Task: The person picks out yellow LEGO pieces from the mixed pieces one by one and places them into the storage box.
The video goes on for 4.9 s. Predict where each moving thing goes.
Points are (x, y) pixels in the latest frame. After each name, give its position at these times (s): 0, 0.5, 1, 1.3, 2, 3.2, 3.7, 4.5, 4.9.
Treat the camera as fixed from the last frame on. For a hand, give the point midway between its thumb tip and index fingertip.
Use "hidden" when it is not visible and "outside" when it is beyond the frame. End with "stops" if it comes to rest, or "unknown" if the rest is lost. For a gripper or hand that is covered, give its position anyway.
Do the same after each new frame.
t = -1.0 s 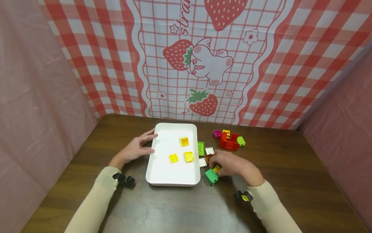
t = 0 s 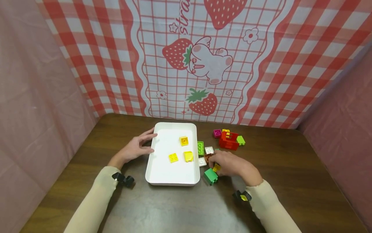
yellow square LEGO plate: (216, 168) (217, 169) (218, 169) (219, 167) (220, 161) (220, 148) (219, 148) (217, 145) (215, 139)
right hand: (217, 173) (219, 174) (219, 174) (221, 172) (221, 167) (218, 153) (217, 152) (215, 149) (213, 143)

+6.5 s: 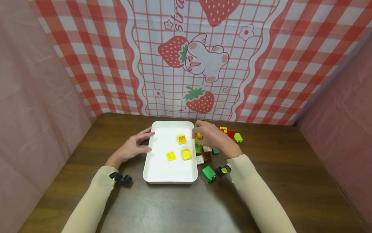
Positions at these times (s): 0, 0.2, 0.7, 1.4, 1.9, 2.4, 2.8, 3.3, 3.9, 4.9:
yellow square LEGO plate: (199, 136) (196, 135) (189, 136) (181, 134) (178, 136) (176, 141) (175, 143) stops
right hand: (198, 140) (196, 139) (189, 141) (181, 139) (178, 142) (177, 147) (175, 149) (176, 151) stops

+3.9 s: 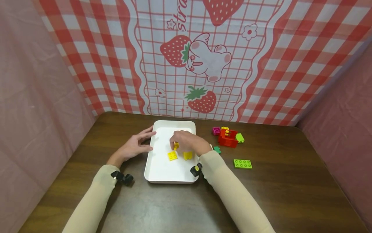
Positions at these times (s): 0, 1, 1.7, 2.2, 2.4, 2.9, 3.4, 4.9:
right hand: (178, 152) (177, 151) (178, 150) (179, 146) (180, 144) (183, 140) (186, 138) (205, 129)

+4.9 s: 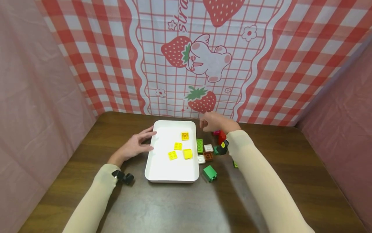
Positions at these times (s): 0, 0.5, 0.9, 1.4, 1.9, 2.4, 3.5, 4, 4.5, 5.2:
large red LEGO piece: (223, 137) (223, 137) (223, 137) (223, 137) (223, 137) (226, 140) (227, 143) stops
right hand: (205, 129) (213, 126) (220, 125) (224, 126) (223, 127) (223, 129) (224, 134) stops

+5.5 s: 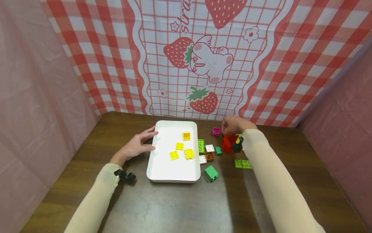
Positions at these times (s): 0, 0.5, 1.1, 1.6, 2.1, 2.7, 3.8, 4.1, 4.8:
golden yellow LEGO brick: (226, 130) (229, 129) (231, 126) (231, 125) (228, 125) (223, 123) (209, 121) (205, 124) (197, 125)
right hand: (227, 134) (227, 131) (228, 125) (229, 125) (226, 126) (222, 125) (210, 129) (207, 131) (198, 133)

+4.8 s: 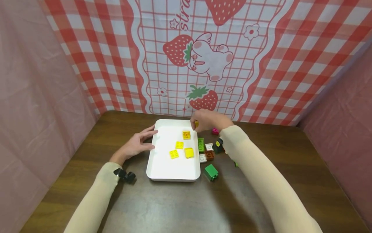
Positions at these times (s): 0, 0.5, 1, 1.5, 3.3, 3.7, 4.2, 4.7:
golden yellow LEGO brick: (196, 124) (190, 125) (187, 127) (187, 133) hidden (185, 140) stops
right hand: (198, 132) (192, 133) (190, 134) (190, 140) unknown

